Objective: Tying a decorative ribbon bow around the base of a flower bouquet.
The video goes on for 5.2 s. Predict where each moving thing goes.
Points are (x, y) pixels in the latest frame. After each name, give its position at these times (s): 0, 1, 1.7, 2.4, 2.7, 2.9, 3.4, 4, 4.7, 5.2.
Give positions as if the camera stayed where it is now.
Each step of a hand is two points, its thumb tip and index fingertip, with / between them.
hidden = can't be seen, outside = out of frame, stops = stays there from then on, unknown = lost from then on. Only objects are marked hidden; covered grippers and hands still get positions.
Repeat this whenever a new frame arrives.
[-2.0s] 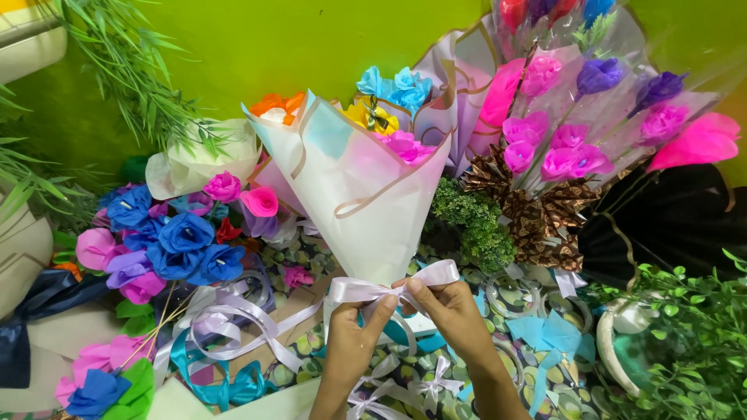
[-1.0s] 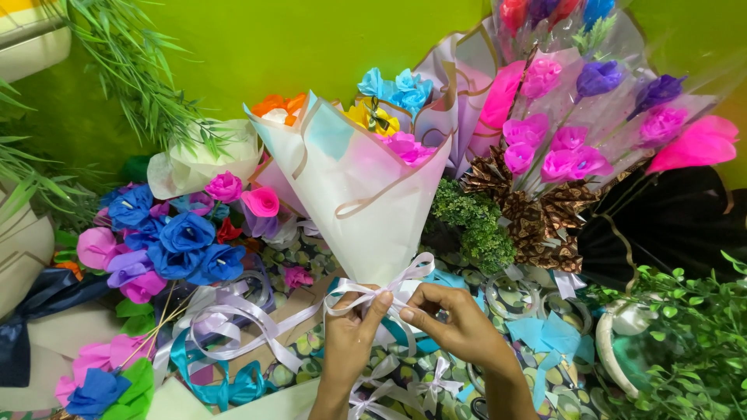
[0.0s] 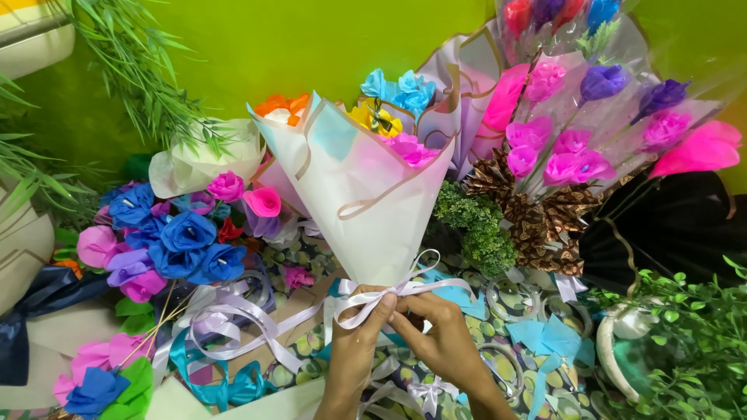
lavender satin ribbon bow: (393, 293) (388, 293) (405, 304) (411, 298) (403, 298) (398, 298) (384, 301) (394, 308) (397, 299) (410, 317)
left hand: (391, 294)/(397, 294) (386, 295)/(386, 291) (401, 305)/(401, 312) (398, 308)/(397, 294) (389, 301)/(394, 300) (390, 300)/(388, 306) (372, 290)/(387, 299) (360, 293)/(382, 312) (395, 300)/(393, 303) (409, 311)/(406, 326)
right hand: (387, 312)/(386, 321) (380, 336)/(377, 344) (435, 285)/(429, 286) (436, 284)/(435, 260) (410, 297)/(411, 269) (405, 300)/(402, 290) (390, 304)/(383, 300) (417, 292)/(402, 300) (400, 295)/(394, 295) (450, 272)/(436, 279)

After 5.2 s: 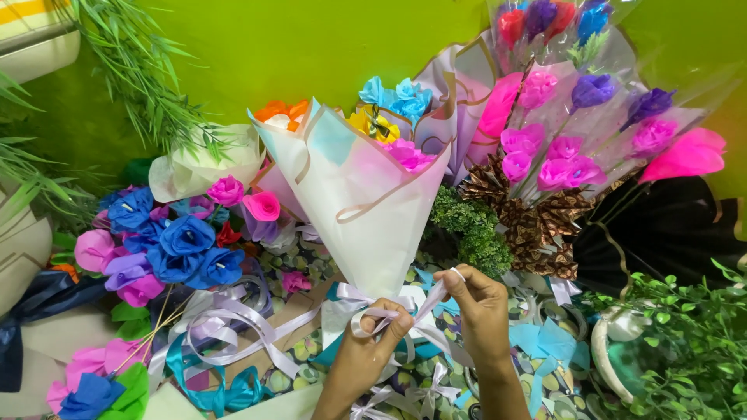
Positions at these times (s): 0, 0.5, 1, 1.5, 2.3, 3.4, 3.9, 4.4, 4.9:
lavender satin ribbon bow: (409, 320) (402, 301) (387, 314) (404, 303) (387, 305) (395, 304) (403, 300) (401, 295) (392, 302)
left hand: (408, 313)/(404, 329) (380, 301)/(379, 297) (373, 299)/(351, 325) (390, 308)/(391, 291) (376, 296)/(382, 301) (383, 298)/(380, 297) (395, 306)/(397, 299) (391, 304)/(393, 307) (382, 298)/(383, 297)
right hand: (448, 274)/(434, 282) (418, 291)/(409, 293) (391, 338)/(392, 339) (408, 295)/(392, 302) (393, 311)/(385, 308) (388, 305)/(389, 310) (395, 295)/(400, 306) (397, 291)/(394, 305) (390, 304)/(385, 296)

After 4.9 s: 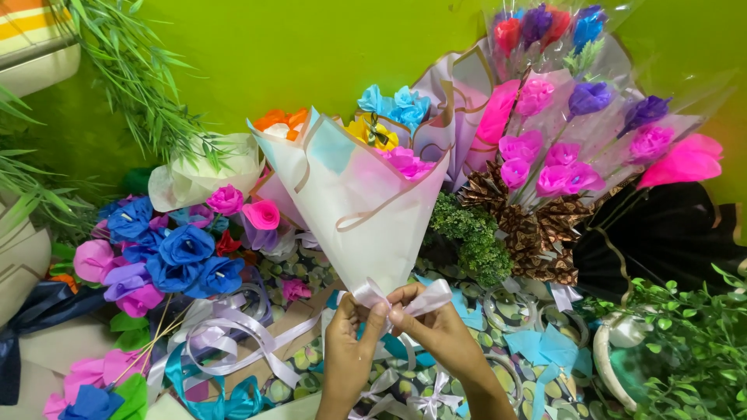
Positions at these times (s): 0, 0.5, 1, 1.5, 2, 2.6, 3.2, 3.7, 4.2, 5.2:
left hand: (382, 305)/(383, 304) (387, 308)/(370, 333) (386, 307)/(392, 306) (399, 314)/(400, 337) (383, 307)/(387, 298) (378, 303)/(368, 325) (396, 313)/(393, 303) (392, 310)/(396, 306) (390, 312)/(397, 308) (369, 301)/(377, 310)
right hand: (390, 311)/(385, 304) (385, 337)/(381, 335) (409, 293)/(400, 287) (421, 286)/(408, 292) (402, 301)/(399, 309) (385, 326)/(387, 329) (401, 304)/(401, 305) (402, 301)/(403, 309) (430, 285)/(420, 296) (406, 299)/(408, 320)

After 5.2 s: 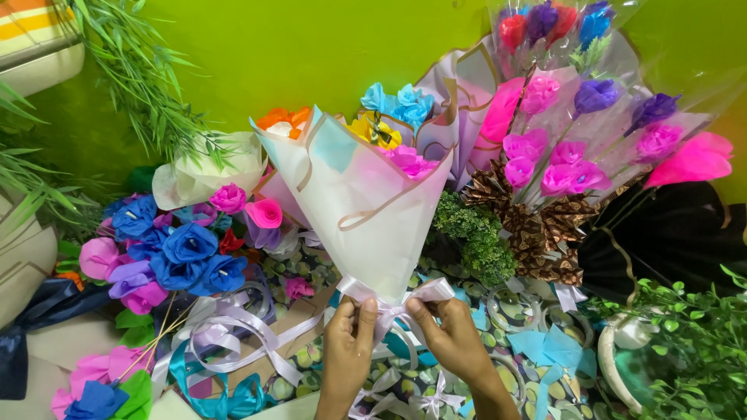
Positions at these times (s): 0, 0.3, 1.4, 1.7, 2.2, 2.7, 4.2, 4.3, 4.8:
lavender satin ribbon bow: (391, 310) (403, 302) (420, 301) (448, 278) (408, 306) (409, 312) (416, 314) (406, 323) (409, 318)
left hand: (371, 302)/(380, 311) (388, 307)/(393, 302) (406, 292)/(410, 297) (418, 318)/(419, 323) (393, 298)/(402, 300) (385, 300)/(394, 285) (377, 304)/(374, 325) (370, 301)/(368, 325) (344, 333)/(362, 324)
right hand: (408, 300)/(410, 321) (422, 286)/(409, 284) (433, 300)/(416, 294) (458, 276)/(444, 272) (419, 304)/(411, 299) (423, 301)/(418, 309) (430, 304)/(421, 302) (421, 329)/(410, 327) (426, 317)/(426, 313)

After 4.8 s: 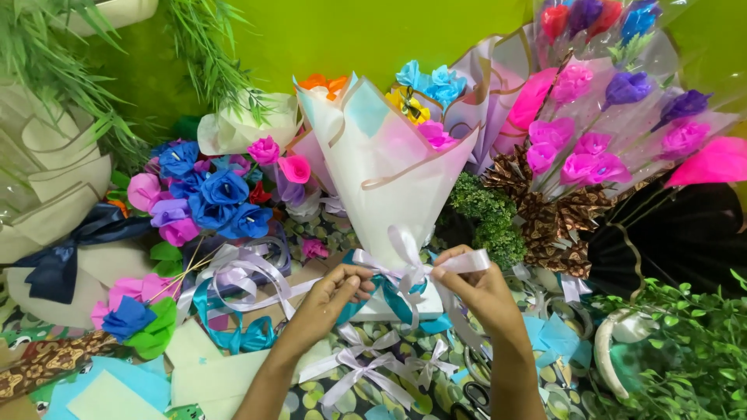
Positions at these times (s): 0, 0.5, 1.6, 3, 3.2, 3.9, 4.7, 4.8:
lavender satin ribbon bow: (418, 271) (411, 357) stops
long lavender satin ribbon: (278, 280) (278, 280) (262, 244) (325, 257) (366, 289) (416, 272) (409, 275) (409, 277)
left hand: (356, 279)/(373, 275) (355, 355)/(353, 353) (236, 251)/(248, 238) (353, 265)/(281, 211) (379, 323)/(336, 239) (378, 266)/(402, 278) (361, 247)/(372, 271) (379, 254)/(385, 263)
right hand: (434, 272)/(434, 270) (429, 352)/(424, 351) (494, 349)/(494, 334) (404, 275)/(399, 298) (422, 266)/(425, 291) (459, 263)/(457, 289) (459, 240)/(450, 257) (447, 242)/(437, 255)

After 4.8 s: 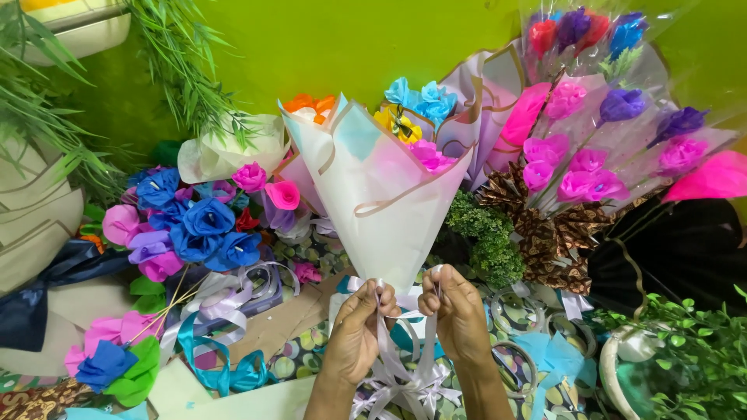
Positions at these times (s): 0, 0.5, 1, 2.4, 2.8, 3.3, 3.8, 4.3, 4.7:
long lavender satin ribbon: (406, 310) (407, 312) (389, 302) (403, 313) (407, 292) (406, 287) (419, 285) (406, 293) (403, 301)
left hand: (374, 284)/(380, 293) (365, 286)/(371, 286) (384, 298)/(393, 302) (357, 278)/(356, 297) (397, 295)/(405, 279) (392, 281)/(398, 265) (416, 298)/(422, 280) (401, 295)/(394, 273) (391, 293)/(386, 276)
right hand: (444, 269)/(434, 282) (442, 268)/(436, 275) (403, 309)/(390, 315) (442, 268)/(443, 286) (423, 274)/(420, 272) (422, 273)/(430, 275) (420, 275)/(405, 269) (410, 289)/(404, 288) (404, 304)/(403, 300)

